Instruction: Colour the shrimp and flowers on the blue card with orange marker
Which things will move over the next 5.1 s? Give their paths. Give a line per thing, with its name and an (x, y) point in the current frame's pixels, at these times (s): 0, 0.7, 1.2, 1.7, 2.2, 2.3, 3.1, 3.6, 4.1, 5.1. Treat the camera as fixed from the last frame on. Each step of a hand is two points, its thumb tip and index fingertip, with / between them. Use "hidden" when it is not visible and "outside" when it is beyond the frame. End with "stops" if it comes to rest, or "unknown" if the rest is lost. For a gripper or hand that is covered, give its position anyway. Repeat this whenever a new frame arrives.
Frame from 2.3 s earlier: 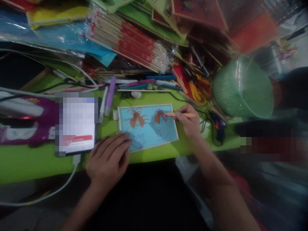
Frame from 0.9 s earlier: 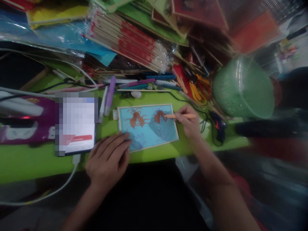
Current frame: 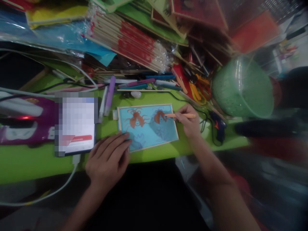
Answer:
orange marker: (180, 116) (181, 116) (182, 116) (182, 117) (182, 115) (182, 116) (184, 114) (193, 106) (180, 116) (181, 115)
right hand: (175, 113)/(178, 116) (177, 113)/(179, 116) (177, 113)/(180, 117) (177, 114)/(180, 117) (177, 113)/(180, 116) (177, 113)/(180, 116) (178, 111)/(180, 114) (193, 104)/(193, 105) (175, 114)/(178, 115) (176, 113)/(178, 115)

